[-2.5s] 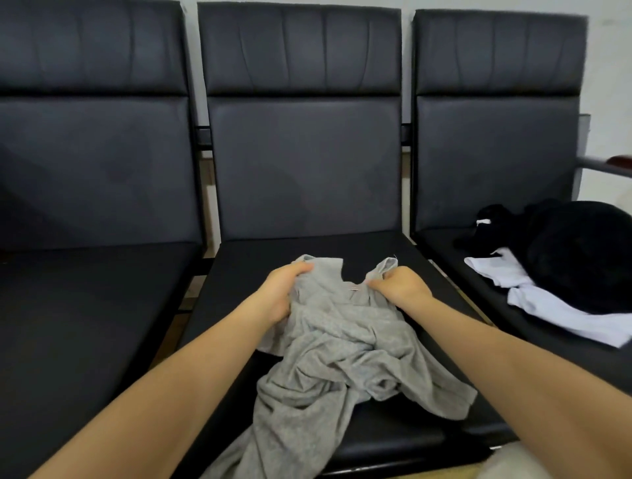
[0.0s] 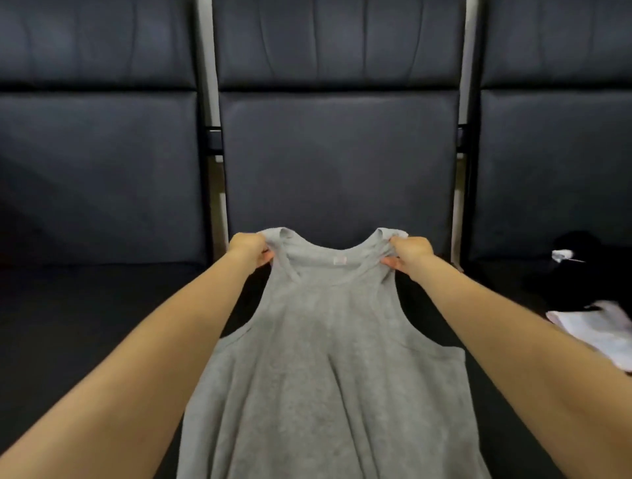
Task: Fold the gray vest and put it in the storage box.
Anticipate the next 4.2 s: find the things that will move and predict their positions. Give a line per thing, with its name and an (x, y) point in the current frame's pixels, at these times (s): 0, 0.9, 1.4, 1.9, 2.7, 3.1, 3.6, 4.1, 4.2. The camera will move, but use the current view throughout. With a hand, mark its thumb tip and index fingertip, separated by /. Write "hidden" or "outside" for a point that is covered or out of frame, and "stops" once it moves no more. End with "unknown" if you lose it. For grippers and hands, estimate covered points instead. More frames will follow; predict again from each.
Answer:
gray vest: (331, 380) (327, 474) (309, 447) outside outside outside (343, 467) (346, 432) (345, 423)
left hand: (266, 242)/(269, 239) (249, 403)/(217, 386) (164, 365)/(172, 379) (207, 455)/(180, 473) outside (233, 372)/(221, 379) (181, 351)/(195, 350) (256, 305)/(253, 309) (261, 290)/(257, 299)
right hand: (383, 241)/(390, 247) (439, 445)/(467, 440) (494, 357)/(498, 351) outside outside (465, 393)/(485, 400) (485, 351)/(497, 362) (423, 307)/(427, 304) (410, 291)/(420, 308)

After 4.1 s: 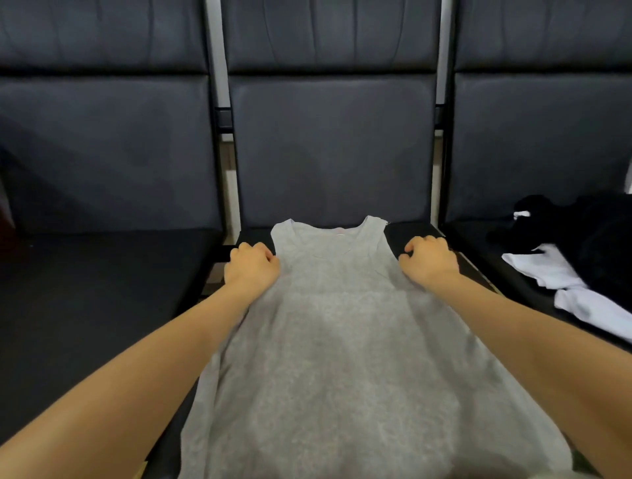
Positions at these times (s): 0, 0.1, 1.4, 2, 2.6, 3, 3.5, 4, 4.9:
gray vest: (346, 346) (344, 341) (361, 414) (348, 393) (338, 343) (338, 352) (325, 341) (328, 345) (358, 363)
left hand: (271, 254)/(268, 259) (274, 244)/(270, 253) (264, 347)/(202, 359) (296, 298)/(273, 303) (285, 230)/(274, 240) (255, 245)/(238, 249) (188, 312)/(197, 320) (217, 348)/(201, 357) (274, 391)/(258, 379)
right hand: (404, 252)/(407, 251) (394, 241)/(402, 254) (420, 365)/(412, 367) (378, 297)/(390, 297) (371, 232)/(379, 236) (354, 245)/(363, 233) (336, 359)/(328, 329) (338, 351)/(332, 322) (298, 457)/(321, 441)

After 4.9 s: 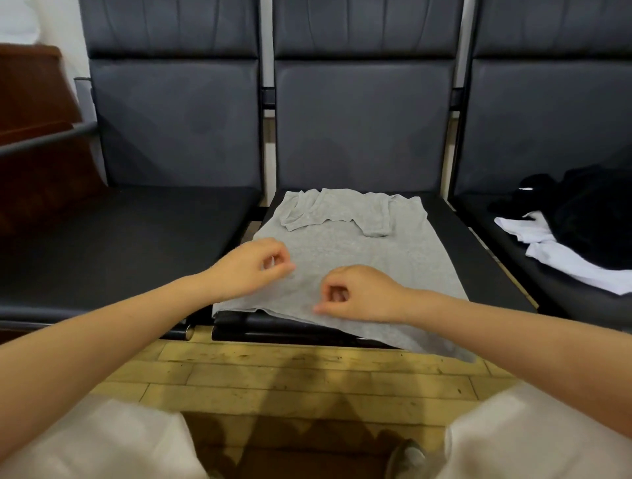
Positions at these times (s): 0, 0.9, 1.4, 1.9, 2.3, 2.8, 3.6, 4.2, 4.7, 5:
gray vest: (355, 259) (344, 240) (350, 237) (350, 236) (363, 233) (363, 236) (355, 249) (352, 233) (356, 242) (355, 249)
left hand: (300, 267)/(289, 268) (302, 232)/(292, 237) (306, 235)/(301, 245) (304, 230)/(300, 240) (286, 214)/(287, 221) (302, 219)/(300, 235) (247, 205)/(257, 213) (273, 178)/(262, 172) (333, 236)/(325, 221) (313, 237)/(311, 227)
right hand: (312, 309)/(327, 305) (371, 258)/(375, 257) (401, 249)/(400, 241) (411, 261)/(410, 269) (455, 222)/(444, 221) (434, 237)/(448, 249) (453, 222)/(453, 229) (433, 192)/(435, 197) (412, 235)/(426, 240) (421, 221)/(430, 228)

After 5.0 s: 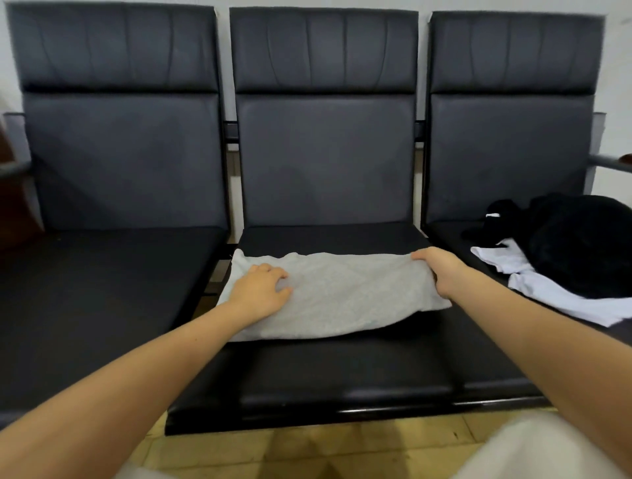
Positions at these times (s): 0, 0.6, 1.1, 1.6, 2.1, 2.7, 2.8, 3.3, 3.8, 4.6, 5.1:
gray vest: (336, 293) (302, 297) (311, 299) (353, 289) (320, 289) (325, 287) (328, 281) (293, 268) (254, 209) outside outside
left hand: (289, 284)/(286, 272) (269, 276)/(272, 277) (316, 281)/(306, 289) (296, 285)/(287, 275) (278, 267)/(285, 280) (298, 273)/(294, 287) (292, 261)/(297, 279) (265, 212)/(293, 228) (229, 177)/(253, 184) outside outside
right hand: (403, 259)/(412, 264) (323, 252)/(320, 255) (338, 284)/(347, 284) (370, 244)/(379, 240) (340, 263)/(342, 269) (327, 275)/(328, 268) (329, 260)/(326, 254) (303, 252)/(299, 248) (287, 223)/(275, 234) (34, 292)/(44, 293) outside

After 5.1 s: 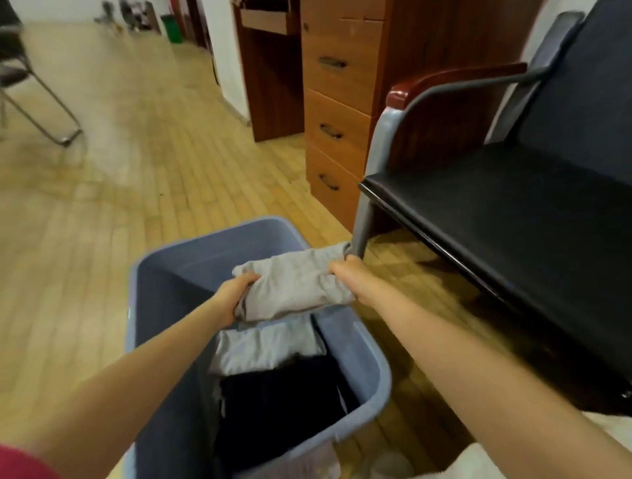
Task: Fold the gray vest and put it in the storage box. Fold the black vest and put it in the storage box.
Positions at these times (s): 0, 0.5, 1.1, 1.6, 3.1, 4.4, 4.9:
gray vest: (294, 282) (269, 343) (316, 378) hidden hidden hidden hidden
left hand: (258, 278)/(259, 285) (245, 353)/(233, 334) (482, 207)/(499, 237) unknown
right hand: (326, 273)/(329, 267) (301, 340)/(307, 337) (588, 222)/(572, 233) unknown

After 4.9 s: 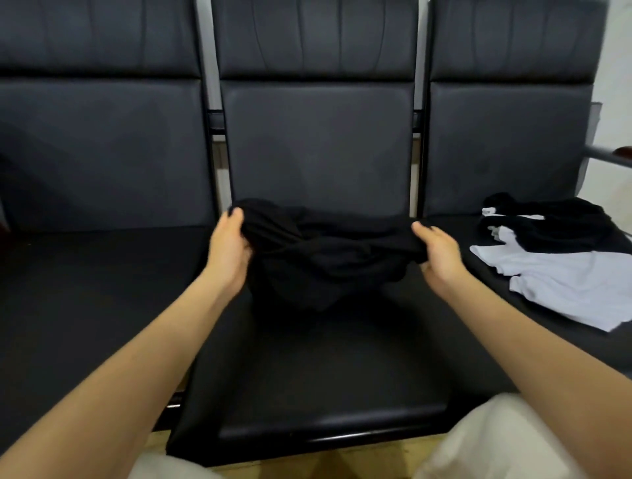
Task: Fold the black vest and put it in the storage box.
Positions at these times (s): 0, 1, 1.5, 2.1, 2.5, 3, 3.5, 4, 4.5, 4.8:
black vest: (321, 252) (358, 301) (343, 283) (325, 254) (320, 286) (310, 306) (312, 311) (308, 333) (330, 318) (345, 232)
left hand: (243, 213)/(251, 204) (299, 270)/(298, 268) (297, 249)/(293, 239) (279, 207)/(291, 207) (259, 237)/(270, 244) (331, 230)/(330, 233) (320, 245)/(318, 245) (353, 240)/(338, 275) (342, 235)/(340, 241) (283, 51)/(286, 52)
right hand: (406, 222)/(402, 227) (418, 232)/(413, 238) (406, 234)/(403, 220) (426, 202)/(421, 205) (419, 180)/(414, 177) (400, 281)/(411, 279) (412, 244)/(412, 246) (423, 249)/(421, 247) (418, 249)/(414, 252) (437, 99)/(422, 106)

